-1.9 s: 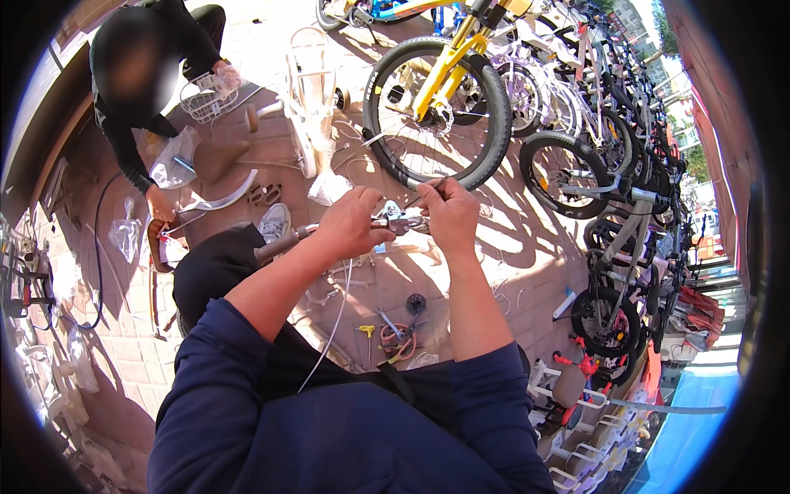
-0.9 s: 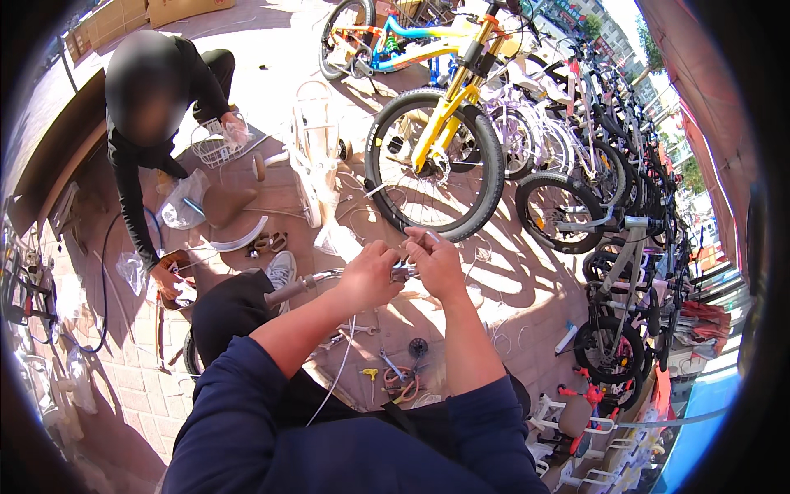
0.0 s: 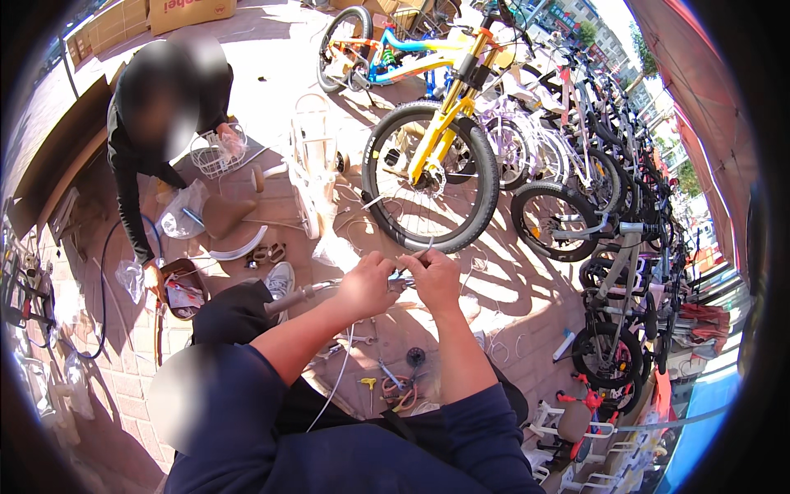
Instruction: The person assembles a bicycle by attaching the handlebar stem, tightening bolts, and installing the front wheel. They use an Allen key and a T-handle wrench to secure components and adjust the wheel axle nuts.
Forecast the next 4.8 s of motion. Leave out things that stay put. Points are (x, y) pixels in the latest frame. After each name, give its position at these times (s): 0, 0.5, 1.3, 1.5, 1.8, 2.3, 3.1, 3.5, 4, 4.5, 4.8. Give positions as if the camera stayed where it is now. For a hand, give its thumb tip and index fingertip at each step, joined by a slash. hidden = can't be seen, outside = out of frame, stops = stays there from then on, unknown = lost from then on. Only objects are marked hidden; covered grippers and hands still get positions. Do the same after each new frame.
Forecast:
black Allen key: (416, 257) (404, 264) (420, 258) (414, 255) (417, 255) (401, 255) (394, 265) (395, 264) (421, 263) (420, 272) (409, 258)
right hand: (409, 258)/(410, 255) (405, 258)/(406, 259) (407, 258)/(406, 257) (404, 256)/(407, 256) (409, 254)/(411, 255) (393, 259)/(393, 260) (395, 261)/(401, 253) (397, 257)/(398, 256) (413, 259)/(411, 261) (399, 275)/(400, 272) (397, 274)/(401, 271)

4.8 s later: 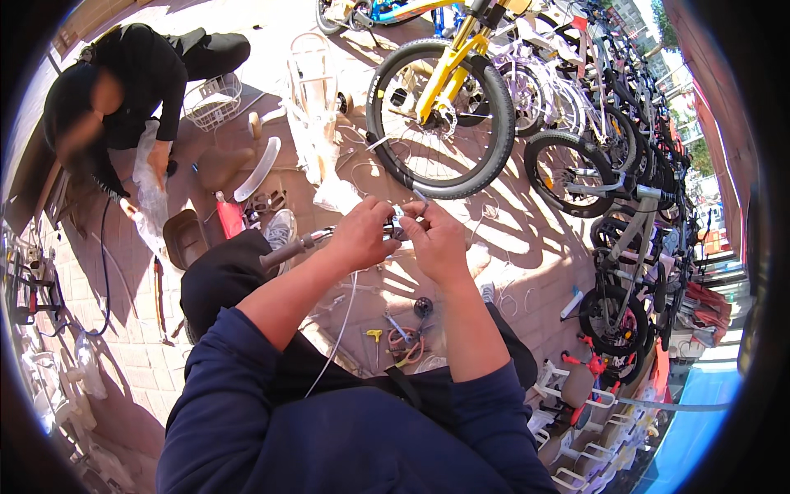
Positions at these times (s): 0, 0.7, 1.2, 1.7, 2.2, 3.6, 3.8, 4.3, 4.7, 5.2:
black Allen key: (417, 201) hidden hidden hidden (434, 237) (406, 238) (407, 239) hidden hidden hidden
left hand: (394, 241)/(389, 216) (365, 214)/(370, 241) (371, 220)/(374, 217) (368, 222)/(373, 216) (369, 232)/(369, 230) (371, 225)/(371, 220) (375, 225)/(375, 220) (381, 225)/(381, 222) (383, 226)/(383, 224) (385, 229)/(384, 230)
right hand: (404, 219)/(408, 216) (431, 215)/(423, 230) (415, 210)/(421, 207) (414, 211)/(419, 208) (453, 214)/(443, 224) (421, 193)/(415, 207) (424, 196)/(420, 208) (448, 199)/(439, 205) stops

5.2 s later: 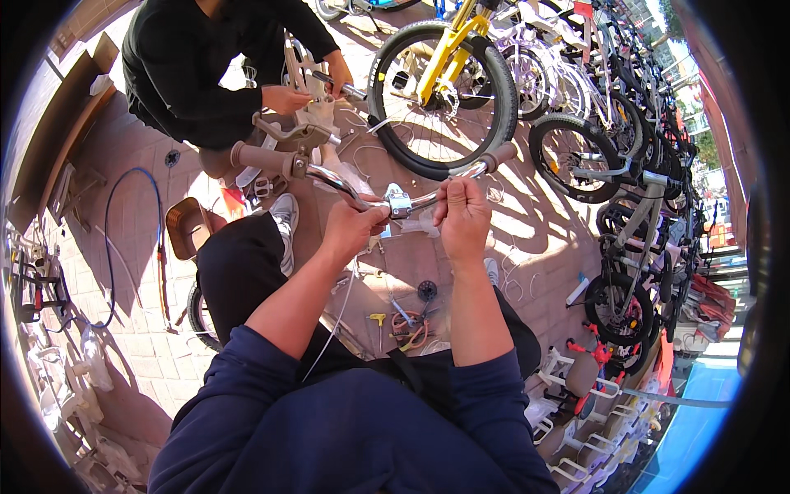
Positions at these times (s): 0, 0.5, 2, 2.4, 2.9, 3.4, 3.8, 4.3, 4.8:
black Allen key: hidden hidden (419, 202) (420, 201) (421, 202) (442, 206) (459, 209) (410, 215) (418, 222)
left hand: (387, 211)/(386, 212) (419, 210)/(421, 204) (377, 210)/(372, 201) (376, 211)/(373, 201) (374, 210)/(375, 202) (366, 200)/(373, 190) (354, 183)/(371, 186) (372, 201)/(383, 185) (376, 208)/(383, 189)
right hand: (449, 180)/(437, 188) (435, 181)/(449, 186) (430, 179)/(429, 180) (428, 186)/(425, 194) (433, 158)/(431, 166) (425, 180)/(442, 192) (460, 167)/(455, 178) (436, 158)/(426, 181) (441, 159)/(432, 189)

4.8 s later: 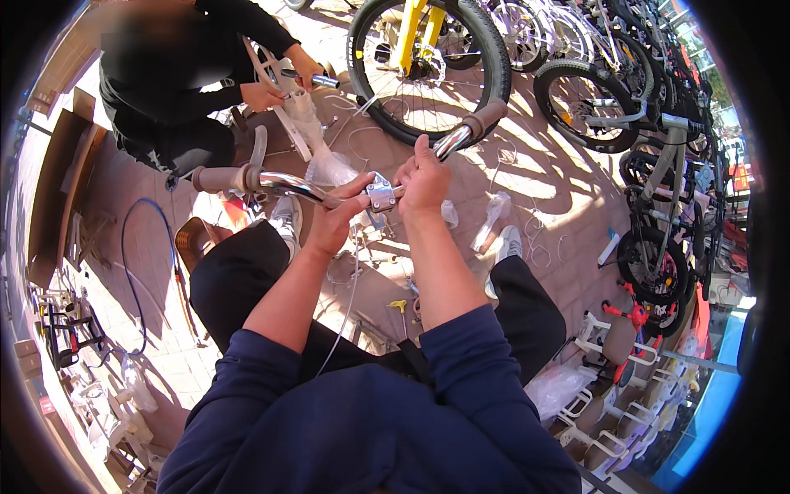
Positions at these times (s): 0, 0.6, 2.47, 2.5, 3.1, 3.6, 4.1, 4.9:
black Allen key: (409, 208) (419, 218) (395, 187) (395, 187) (387, 193) (385, 184) (389, 182) (384, 174)
left hand: (363, 199)/(369, 176) (382, 226)/(372, 212) (388, 199)/(387, 191) (387, 199)/(386, 191) (387, 199)/(385, 192) (386, 199)/(384, 192) (386, 199)/(383, 190) (385, 192)/(374, 173)
right hand: (425, 132)/(420, 168) (456, 157)/(447, 177) (406, 169)/(408, 154) (399, 169)/(403, 153) (391, 168)/(407, 161) (398, 195)/(417, 182) (395, 175)/(401, 156) (394, 162)/(419, 165)

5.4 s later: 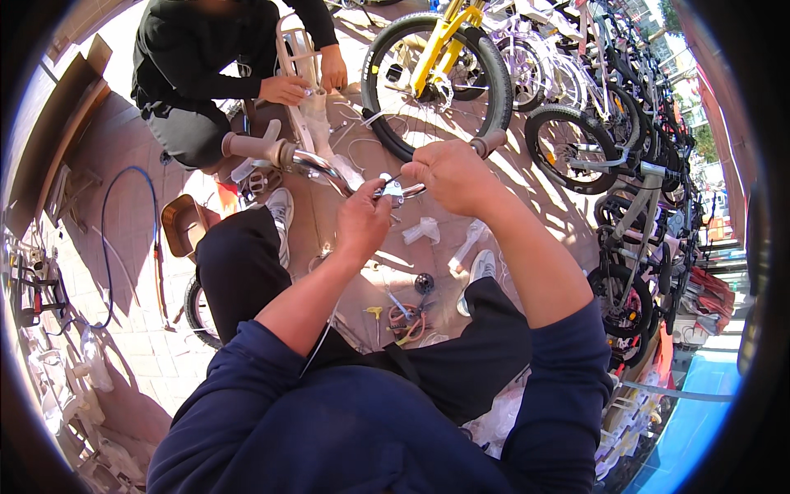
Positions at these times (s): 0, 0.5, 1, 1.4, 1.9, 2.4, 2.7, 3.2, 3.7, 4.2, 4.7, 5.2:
black Allen key: (391, 180) (388, 178) (402, 164) (409, 172) (404, 175) (428, 176) (420, 281) hidden hidden hidden hidden hidden
small bicycle wheel with black tire: (205, 308) (205, 308) (205, 308) (205, 308) (205, 308) (205, 308) (205, 308) (229, 320) (105, 269) (558, 317) (497, 323) (506, 311)
left hand: (388, 195)/(384, 181) (387, 198)/(382, 186) (389, 198)/(383, 183) (392, 196)/(400, 179) (391, 199)/(397, 182) (395, 218)/(389, 197) (205, 246)/(201, 235) (213, 319)/(204, 303) unknown
right hand: (406, 172)/(418, 175) (403, 160)/(417, 162) (414, 146)/(428, 152) (428, 154)/(439, 161) (416, 157)/(427, 160) (441, 138)/(444, 145) (423, 264)/(426, 271) (399, 290)/(398, 291) (417, 248)/(408, 247) (518, 311)/(513, 266) (473, 289)/(455, 285) (502, 290)/(477, 281)

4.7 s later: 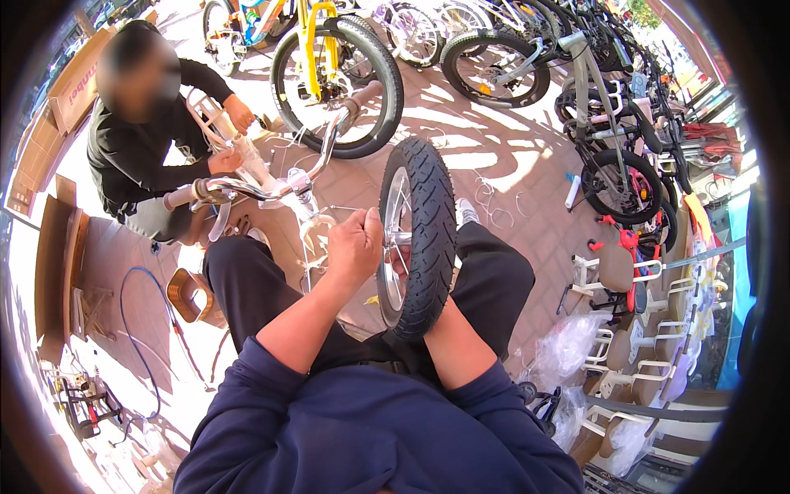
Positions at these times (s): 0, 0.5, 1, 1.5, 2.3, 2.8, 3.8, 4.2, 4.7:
small bicycle wheel with black tire: (413, 238) (437, 228) (353, 233) (384, 245) (382, 248) (376, 224) (374, 223) (376, 226) (378, 256)
left hand: (377, 208)/(378, 228) (382, 216)/(391, 209) (358, 229)/(367, 227) (367, 218)/(380, 237) (398, 269)/(392, 261) (346, 243)/(358, 226) (345, 240)/(356, 226) (361, 247)/(365, 233) (384, 268)/(386, 266)
right hand: (419, 229)/(405, 234) (453, 218)/(425, 222) (386, 237)/(391, 230) (429, 243)/(415, 227) (405, 241)/(395, 244) (407, 238)/(410, 232) (409, 242)/(405, 227) (410, 236)/(404, 231) (387, 252)/(383, 260)

